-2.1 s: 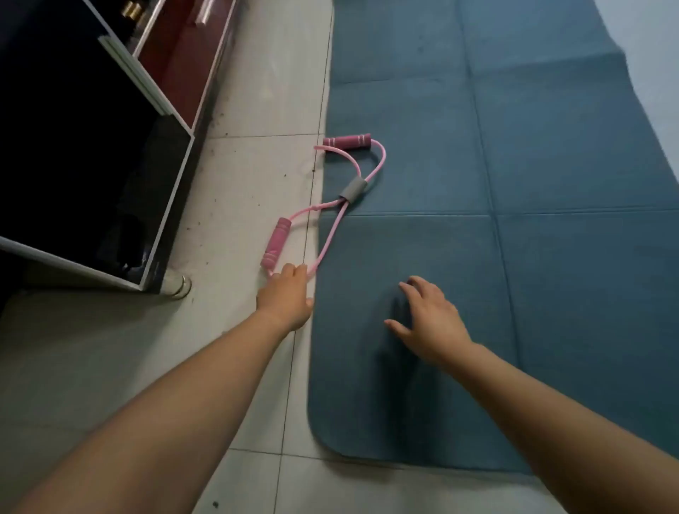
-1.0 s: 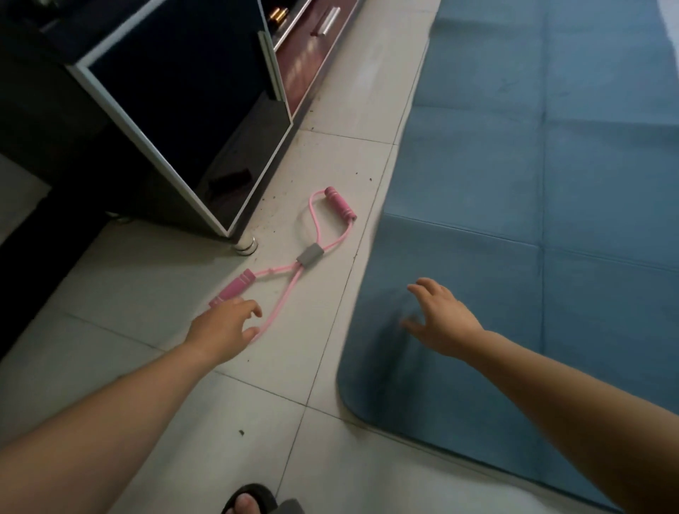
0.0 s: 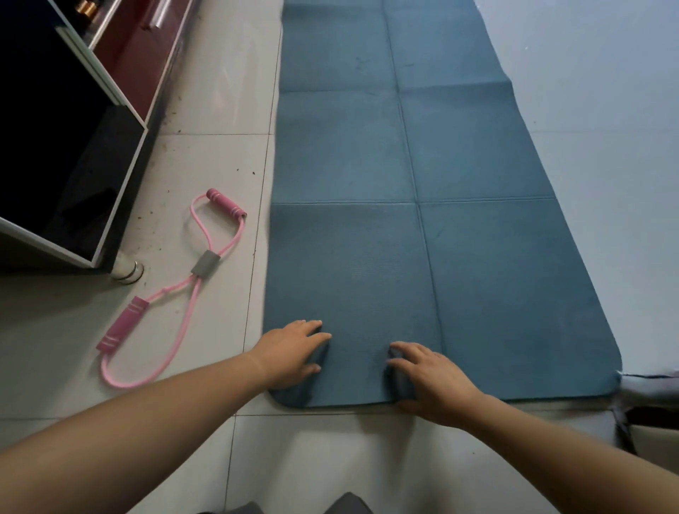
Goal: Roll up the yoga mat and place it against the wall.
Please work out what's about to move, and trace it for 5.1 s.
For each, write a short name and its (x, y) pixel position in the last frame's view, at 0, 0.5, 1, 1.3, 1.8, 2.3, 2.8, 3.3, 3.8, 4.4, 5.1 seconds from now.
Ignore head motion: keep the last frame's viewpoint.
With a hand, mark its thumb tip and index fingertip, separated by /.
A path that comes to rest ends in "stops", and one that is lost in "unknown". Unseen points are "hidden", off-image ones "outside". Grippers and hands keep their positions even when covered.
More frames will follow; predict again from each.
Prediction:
blue and green yoga mat: (407, 143) (414, 117) (424, 130) (423, 130) (417, 138) (419, 149) (420, 157) (433, 164) (422, 146) (401, 135) (402, 128)
left hand: (322, 362)/(332, 328) (368, 277)/(362, 267) (341, 234)/(339, 234) (336, 228)/(335, 224) (358, 255)/(367, 213) (359, 281)/(365, 237) (371, 285)/(374, 241) (383, 275)/(393, 233) (384, 232)/(393, 198) (386, 243)/(400, 200) (379, 209)/(380, 176)
right hand: (394, 400)/(383, 356) (422, 278)/(425, 277) (445, 285)/(433, 231) (423, 266)/(423, 206) (424, 247)/(419, 197) (420, 274)/(420, 236) (426, 290)/(415, 241) (435, 277)/(426, 232) (421, 251)/(424, 198) (424, 238)/(427, 200) (408, 208)/(404, 185)

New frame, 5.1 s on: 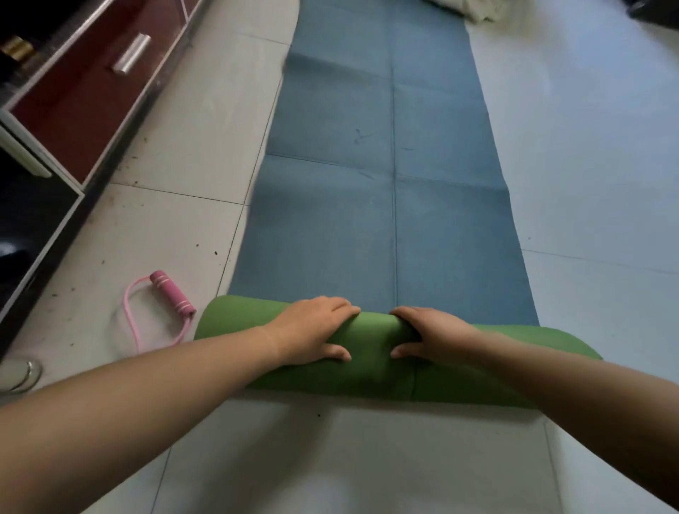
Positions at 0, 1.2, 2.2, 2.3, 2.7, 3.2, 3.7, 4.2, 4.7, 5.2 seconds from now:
blue and green yoga mat: (395, 244) (410, 221) (401, 203) (395, 196) (389, 180) (395, 168) (411, 169) (406, 171) (404, 156) (403, 152)
left hand: (353, 353)/(361, 303) (363, 316)/(374, 260) (362, 265)/(361, 222) (360, 265)/(359, 219) (356, 244)/(373, 210) (353, 230)/(358, 200) (367, 247)/(376, 195) (367, 237)/(377, 189) (384, 202)/(381, 174) (376, 194)/(382, 165)
right hand: (387, 351)/(387, 311) (401, 291)/(411, 260) (378, 269)/(389, 223) (378, 263)/(393, 219) (392, 265)/(394, 223) (383, 221)/(383, 187) (389, 222)/(388, 197) (409, 244)/(411, 197) (405, 210)/(413, 176) (407, 188)/(413, 162)

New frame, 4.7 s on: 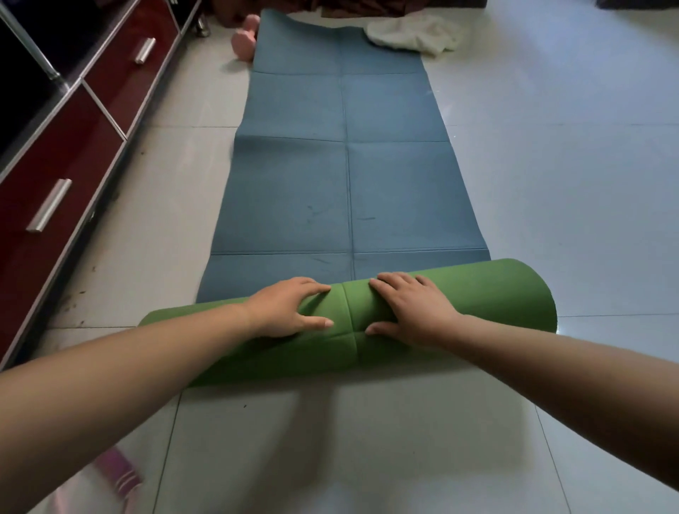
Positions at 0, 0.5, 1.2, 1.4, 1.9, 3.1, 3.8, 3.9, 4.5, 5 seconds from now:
blue and green yoga mat: (352, 260) (352, 254) (345, 227) (345, 226) (359, 214) (344, 206) (347, 209) (348, 209) (351, 201) (350, 189)
left hand: (334, 324)/(333, 281) (328, 310)/(333, 268) (343, 270)/(355, 235) (343, 271)/(352, 240) (347, 250)/(343, 222) (356, 244)/(355, 214) (326, 226)/(309, 217) (321, 226)/(304, 218) (326, 217)/(331, 201) (339, 213)/(343, 203)
right hand: (362, 327)/(369, 276) (360, 301)/(366, 261) (374, 271)/(390, 236) (371, 290)/(383, 245) (372, 254)/(378, 221) (367, 227)/(390, 215) (364, 236)/(378, 219) (360, 235)/(373, 216) (362, 215)/(369, 200) (362, 213)/(374, 182)

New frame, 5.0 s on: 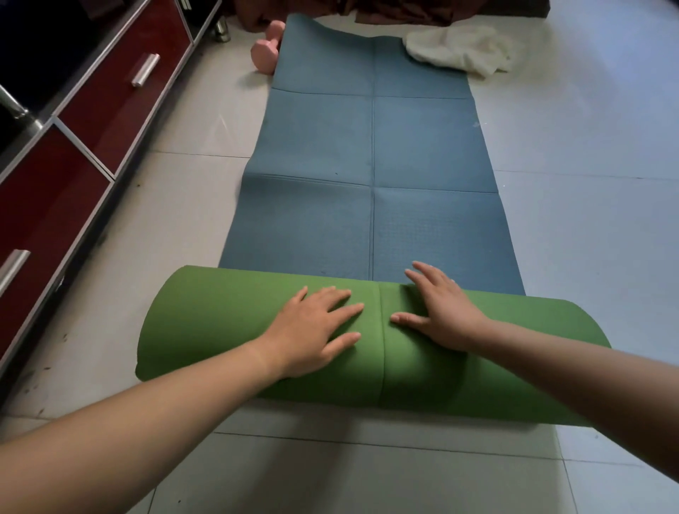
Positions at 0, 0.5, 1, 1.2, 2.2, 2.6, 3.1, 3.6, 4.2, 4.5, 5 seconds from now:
blue and green yoga mat: (375, 284) (375, 275) (377, 266) (378, 262) (389, 220) (369, 199) (369, 190) (394, 182) (400, 172) (389, 171) (374, 172)
left hand: (358, 334)/(363, 300) (360, 310)/(362, 280) (356, 328)/(356, 274) (356, 308)/(356, 260) (361, 285)/(381, 228) (365, 255)/(384, 202) (364, 219)/(369, 188) (359, 227)/(366, 179) (382, 214)/(377, 168) (379, 205)/(377, 162) (353, 210)/(367, 162)
right hand: (388, 317)/(406, 266) (401, 353)/(400, 294) (385, 314)/(397, 267) (385, 328)/(396, 270) (395, 255)/(412, 216) (389, 243)/(406, 210) (392, 225)/(416, 190) (395, 205)/(403, 181) (422, 215)/(432, 178) (409, 218)/(426, 170) (402, 209)/(409, 161)

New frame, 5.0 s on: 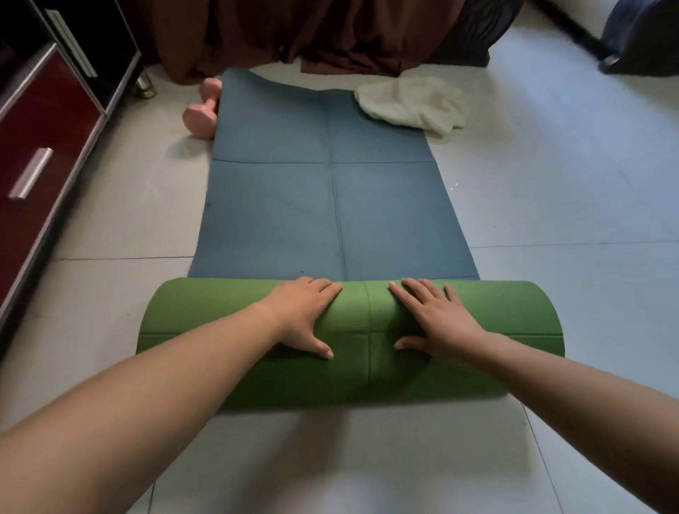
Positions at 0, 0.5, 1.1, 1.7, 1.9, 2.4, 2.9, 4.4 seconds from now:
blue and green yoga mat: (352, 297) (340, 285) (349, 265) (354, 249) (363, 237) (358, 226) (339, 211) (352, 162)
left hand: (334, 355)/(342, 280) (333, 312)/(337, 267) (331, 279)/(323, 240) (330, 245)/(328, 226) (368, 258)/(345, 227) (348, 244)/(333, 215) (331, 219)/(327, 198) (310, 200)/(312, 164)
right hand: (391, 343)/(391, 277) (373, 313)/(378, 256) (366, 281)/(366, 238) (376, 284)/(376, 228) (372, 250)/(384, 212) (352, 229)/(362, 210) (348, 255)/(357, 204) (333, 167)/(345, 144)

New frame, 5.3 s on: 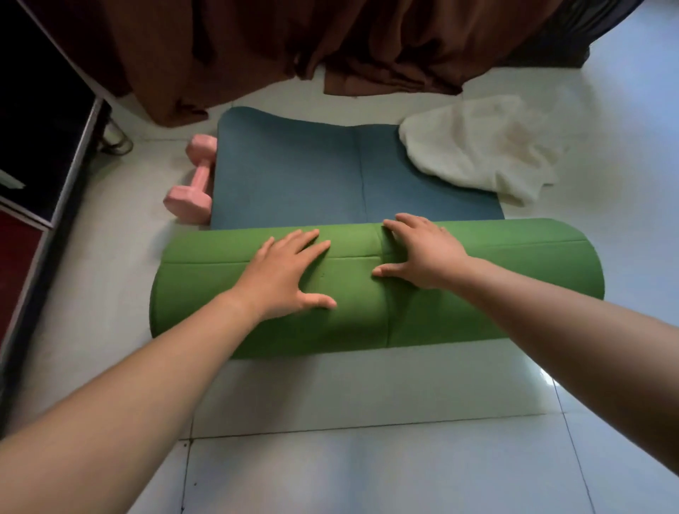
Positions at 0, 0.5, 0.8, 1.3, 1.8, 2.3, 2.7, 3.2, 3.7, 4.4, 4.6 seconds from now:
blue and green yoga mat: (377, 265) (387, 247) (377, 230) (378, 228) (375, 243) (370, 242) (372, 240) (368, 250) (363, 255) (364, 247) (360, 239)
left hand: (336, 302)/(328, 236) (335, 280)/(331, 219) (339, 247)/(331, 201) (318, 242)/(311, 206) (253, 258)/(234, 227) (208, 263)/(161, 244) (203, 265)/(164, 246) (193, 300)/(153, 276) (174, 294)/(132, 272) (265, 254)/(252, 226) (278, 250)/(270, 217)
right hand: (371, 270)/(385, 216) (378, 276)/(383, 212) (372, 233)/(382, 187) (359, 257)/(367, 195) (293, 258)/(310, 210) (295, 254)/(311, 208) (309, 267)/(309, 209) (315, 294)/(311, 226) (297, 276)/(310, 226) (315, 288)/(322, 223) (312, 256)/(326, 201)

